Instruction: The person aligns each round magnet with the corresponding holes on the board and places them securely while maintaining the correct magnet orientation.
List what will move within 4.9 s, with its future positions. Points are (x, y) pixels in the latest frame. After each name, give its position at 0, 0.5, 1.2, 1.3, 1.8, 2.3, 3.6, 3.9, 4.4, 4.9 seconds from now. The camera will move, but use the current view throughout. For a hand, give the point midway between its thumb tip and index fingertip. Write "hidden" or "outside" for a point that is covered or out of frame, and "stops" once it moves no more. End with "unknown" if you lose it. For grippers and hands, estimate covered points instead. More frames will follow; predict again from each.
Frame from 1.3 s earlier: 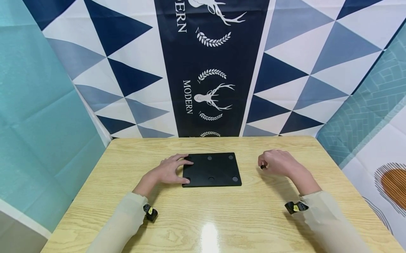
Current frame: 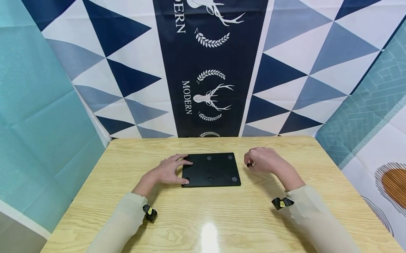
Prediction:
round dark magnet: (249, 165) (243, 165) (233, 164) (232, 164) (228, 165) (220, 168) (213, 176) (212, 178) stops
right hand: (256, 167) (250, 166) (240, 168) (238, 168) (234, 168) (226, 171) (218, 180) stops

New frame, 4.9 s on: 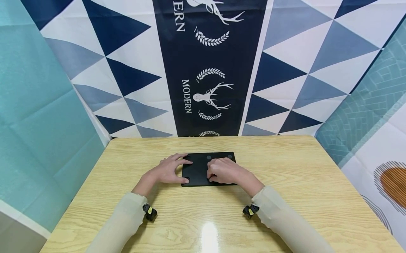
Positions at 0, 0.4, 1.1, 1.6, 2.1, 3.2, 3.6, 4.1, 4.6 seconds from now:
left hand: (197, 172) (198, 172) (198, 172) (197, 171) (198, 171) (194, 177) (191, 177) (186, 177) (181, 173)
right hand: (217, 181) (217, 182) (216, 182) (215, 180) (217, 176) (231, 167) (231, 163) (231, 161) (230, 159)

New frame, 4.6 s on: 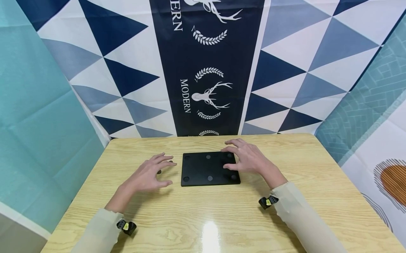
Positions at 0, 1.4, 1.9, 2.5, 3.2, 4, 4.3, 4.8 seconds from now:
left hand: (180, 173) (172, 171) (171, 171) (170, 173) stops
right hand: (229, 159) (230, 165) stops

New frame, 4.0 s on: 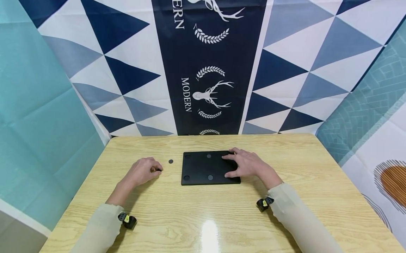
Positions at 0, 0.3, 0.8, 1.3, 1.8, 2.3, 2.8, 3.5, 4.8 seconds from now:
round dark magnet: (159, 170) (159, 170) (159, 170) (160, 167) (162, 168) (165, 168) (169, 170) (173, 171) (183, 174)
left hand: (168, 172) (168, 172) (167, 172) (168, 169) (171, 171) (173, 170) (176, 172) (181, 173) (191, 177)

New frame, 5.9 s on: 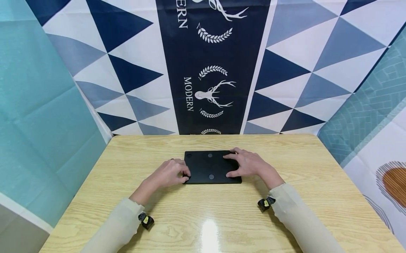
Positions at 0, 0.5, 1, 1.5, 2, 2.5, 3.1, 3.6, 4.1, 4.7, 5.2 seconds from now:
left hand: (195, 178) (196, 178) (196, 179) (196, 178) (197, 178) (196, 176) (194, 174) (191, 171) (186, 167) (183, 162) (182, 159)

